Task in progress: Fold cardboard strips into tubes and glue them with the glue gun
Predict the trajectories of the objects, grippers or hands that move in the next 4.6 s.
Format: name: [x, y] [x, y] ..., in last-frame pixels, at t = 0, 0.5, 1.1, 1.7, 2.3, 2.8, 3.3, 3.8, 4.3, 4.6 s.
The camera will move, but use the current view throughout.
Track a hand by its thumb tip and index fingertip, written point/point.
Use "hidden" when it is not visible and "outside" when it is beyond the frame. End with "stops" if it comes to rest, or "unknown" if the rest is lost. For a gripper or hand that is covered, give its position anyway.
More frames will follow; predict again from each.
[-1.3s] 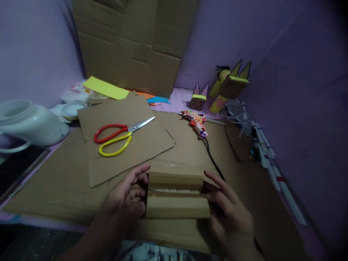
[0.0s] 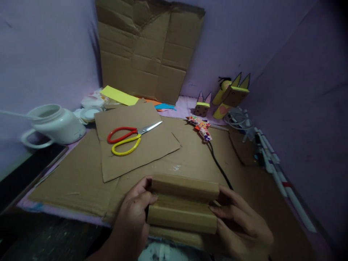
brown cardboard double tube: [183, 204] [189, 205] [189, 211] [178, 205] [178, 197] [181, 200] [180, 202] [180, 205] [179, 206] [181, 203]
left hand: [159, 195]/[163, 178] [148, 202]/[143, 190] [151, 206]/[160, 210] [149, 186]/[158, 176] [166, 186]/[173, 179] unknown
right hand: [215, 211]/[211, 212] [214, 207]/[216, 217] [213, 209]/[217, 220] [206, 204]/[206, 212] [190, 228]/[179, 222] [192, 222]/[182, 219] [189, 224]/[182, 221] [194, 232]/[181, 224] [201, 226]/[203, 201] [198, 223]/[206, 184]

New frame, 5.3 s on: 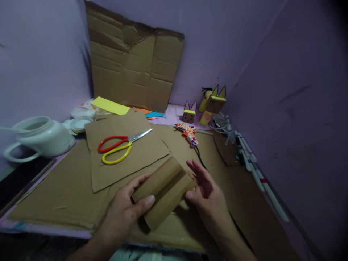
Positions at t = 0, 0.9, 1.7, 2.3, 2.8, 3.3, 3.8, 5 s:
brown cardboard double tube: [164, 193] [168, 192] [170, 191] [171, 194] [172, 195] [172, 186] [169, 179] [178, 181]
left hand: [154, 194]/[153, 176] [159, 195]/[148, 169] [161, 192]/[156, 173] [160, 197]/[155, 175] [161, 197]/[157, 177] [163, 188]/[156, 166] [161, 162]/[166, 155] [153, 175]/[153, 161]
right hand: [188, 193]/[191, 164] [185, 207]/[170, 174] [181, 190]/[172, 174] [175, 203]/[173, 184] [174, 203]/[175, 185] [174, 187]/[169, 176] [174, 169]/[168, 164] [178, 174]/[170, 164]

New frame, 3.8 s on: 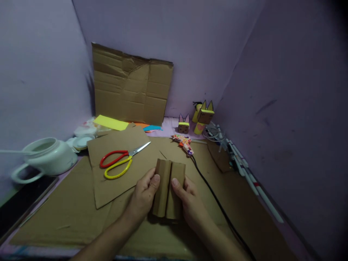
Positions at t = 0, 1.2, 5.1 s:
brown cardboard double tube: [169, 189] [177, 190] [177, 219]
left hand: [161, 173]/[165, 166] [154, 186]/[153, 173] [178, 210]/[186, 202]
right hand: [172, 179]/[167, 174] [177, 183]/[169, 174] [182, 240]/[181, 227]

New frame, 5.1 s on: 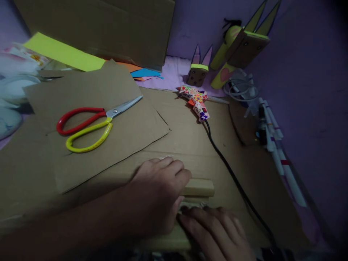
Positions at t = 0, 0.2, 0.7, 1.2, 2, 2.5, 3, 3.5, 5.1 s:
brown cardboard double tube: [177, 209] [178, 210] [177, 212] [176, 214] [181, 214] [179, 218] [178, 218] [178, 218] hidden
right hand: [183, 241]/[181, 219] [180, 254]/[182, 224] [179, 255]/[181, 224] [180, 252]/[181, 224] [203, 231]/[227, 202] [196, 227]/[217, 195] [197, 230]/[207, 204] [197, 231]/[206, 208] unknown

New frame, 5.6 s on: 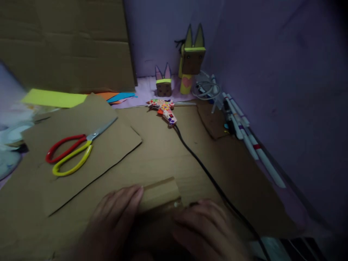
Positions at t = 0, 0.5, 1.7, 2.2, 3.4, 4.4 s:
brown cardboard double tube: [155, 212] [143, 224] [116, 238] [133, 230] [129, 233] [128, 234]
right hand: [182, 239]/[176, 231] [148, 235]/[137, 197] unknown

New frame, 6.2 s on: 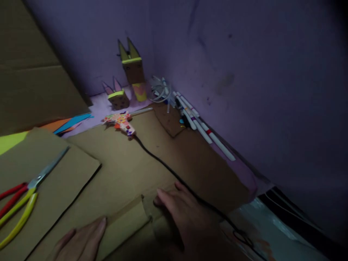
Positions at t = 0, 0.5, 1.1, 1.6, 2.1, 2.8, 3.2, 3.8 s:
brown cardboard double tube: [129, 236] [140, 222] [107, 258] [87, 219] [76, 206] [83, 194] [68, 209] [69, 216]
right hand: [165, 231]/[155, 193] [166, 220]/[159, 186] [109, 243]/[106, 217] outside/[87, 185] [79, 225]/[80, 178] [82, 219]/[89, 173] unknown

